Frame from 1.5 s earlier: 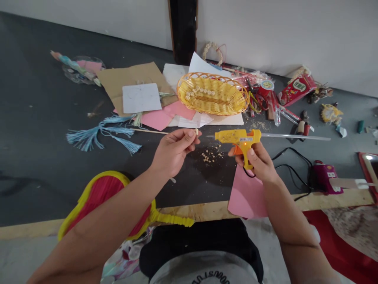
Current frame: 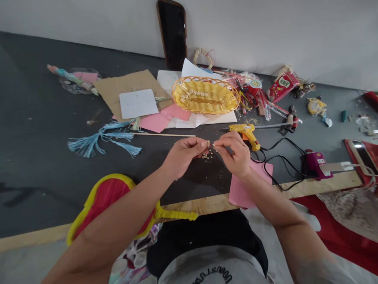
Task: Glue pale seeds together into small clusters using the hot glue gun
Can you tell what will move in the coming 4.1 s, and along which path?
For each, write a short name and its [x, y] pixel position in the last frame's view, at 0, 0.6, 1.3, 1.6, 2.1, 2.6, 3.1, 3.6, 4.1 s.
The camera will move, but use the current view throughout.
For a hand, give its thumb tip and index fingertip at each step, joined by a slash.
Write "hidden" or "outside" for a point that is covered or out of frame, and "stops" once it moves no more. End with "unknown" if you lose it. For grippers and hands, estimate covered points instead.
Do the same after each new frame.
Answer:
small pale seed cluster: [209, 144] [211, 148] [211, 147] [211, 147] [212, 151] [212, 152] [212, 152] [212, 151] [201, 136]
left hand: [209, 143]/[209, 147] [213, 147]/[211, 151] [212, 147]/[212, 149] [211, 147]/[210, 151] [210, 147]/[211, 155] [213, 150]/[209, 155] [213, 152]/[209, 157] [213, 151]/[208, 156] [201, 137]/[197, 141]
right hand: [216, 145]/[214, 147] [214, 148]/[211, 150] [215, 149]/[212, 151] [215, 152]/[214, 147] [212, 155]/[210, 151] [211, 158]/[209, 150] [212, 156]/[209, 152] [213, 157]/[210, 146] [225, 140]/[217, 140]

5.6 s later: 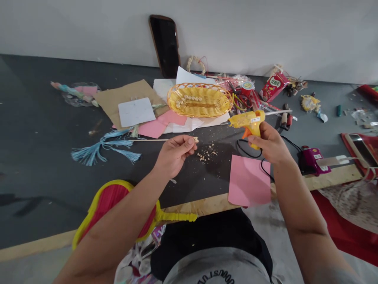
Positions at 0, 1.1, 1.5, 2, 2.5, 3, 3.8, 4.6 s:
yellow hot glue gun: [249, 122] [233, 138] [232, 140] [231, 140] [232, 140] [231, 141] [239, 135] [241, 134]
small pale seed cluster: [196, 140] [197, 140] [198, 141] [198, 141] [197, 140] [197, 140] [191, 135] [190, 135]
right hand: [247, 136]/[249, 131] [234, 148]/[227, 151] [231, 151]/[227, 155] [231, 151]/[228, 157] [231, 152]/[228, 156] [230, 152]/[226, 155] [242, 136]/[240, 136] [199, 151]/[199, 153]

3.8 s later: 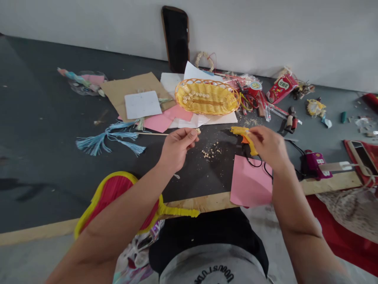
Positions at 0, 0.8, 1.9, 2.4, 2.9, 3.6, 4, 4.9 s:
small pale seed cluster: [198, 131] [197, 131] [212, 145] [212, 146] [213, 147] stops
left hand: [200, 132]/[197, 135] [200, 131]/[197, 135] [212, 145]/[210, 147] [212, 146]/[211, 148] [214, 147]/[211, 150] [213, 146]/[211, 150] [216, 148]/[214, 151] [215, 150]/[215, 152]
right hand: [248, 136]/[245, 136] [203, 148]/[204, 150] [217, 146]/[216, 148] [217, 148]/[215, 150] [218, 147]/[217, 151] [218, 150]/[217, 143] [215, 152]/[213, 148] [215, 153]/[213, 146]

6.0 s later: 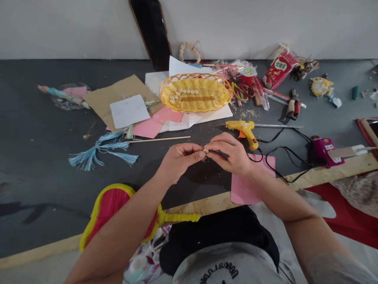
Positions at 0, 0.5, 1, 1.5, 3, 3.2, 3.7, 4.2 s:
small pale seed cluster: [206, 151] [208, 148] [214, 139] [214, 140] [206, 150] [204, 149] stops
left hand: [207, 153]/[206, 154] [205, 153]/[208, 149] [209, 155]/[209, 152] [206, 153]/[205, 157] [208, 153]/[208, 148] [207, 152]/[205, 148] [206, 151]/[205, 144] [205, 152]/[202, 145]
right hand: [208, 153]/[205, 149] [212, 149]/[207, 148] [218, 140]/[213, 142] [216, 139]/[212, 143] [212, 146]/[208, 154] [211, 145]/[208, 148] [218, 139]/[220, 152] [210, 149]/[208, 147]

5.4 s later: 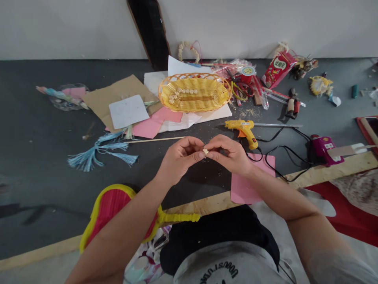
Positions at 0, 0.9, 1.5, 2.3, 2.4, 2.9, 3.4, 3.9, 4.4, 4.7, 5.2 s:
left hand: [207, 154]/[202, 147] [206, 153]/[206, 151] [207, 153]/[205, 155] [207, 153]/[206, 156] [206, 152]/[205, 155] [205, 151]/[205, 151] [208, 153]/[205, 149] [208, 153]/[206, 152] [205, 150]/[205, 149] [205, 152]/[207, 151] [207, 152]/[205, 152]

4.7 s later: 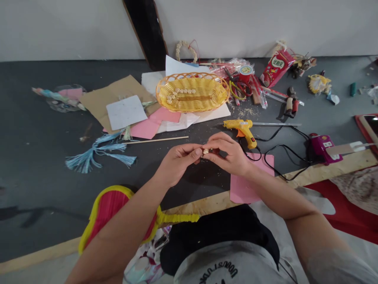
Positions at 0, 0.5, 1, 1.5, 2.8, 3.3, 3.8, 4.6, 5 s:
small pale seed cluster: [206, 151] [203, 151] [199, 145] [197, 143] [187, 137] [191, 136] [192, 139] [193, 139] [195, 139]
scissors with red and yellow handles: [236, 89] [236, 89] [236, 89] [235, 91] [207, 147] [210, 145] [210, 145] [211, 144] [251, 113]
left hand: [204, 152]/[206, 151] [205, 153]/[203, 152] [200, 146]/[199, 146] [197, 144]/[197, 145] [190, 140]/[187, 138] [193, 141]/[193, 140] [195, 143]/[196, 142] stops
right hand: [205, 155]/[201, 149] [205, 154]/[198, 146] [230, 123]/[225, 117] [241, 93]/[238, 83] [207, 154]/[201, 138] [212, 150]/[203, 136] [212, 150]/[203, 137] [214, 149]/[205, 134] [249, 123]/[248, 104]

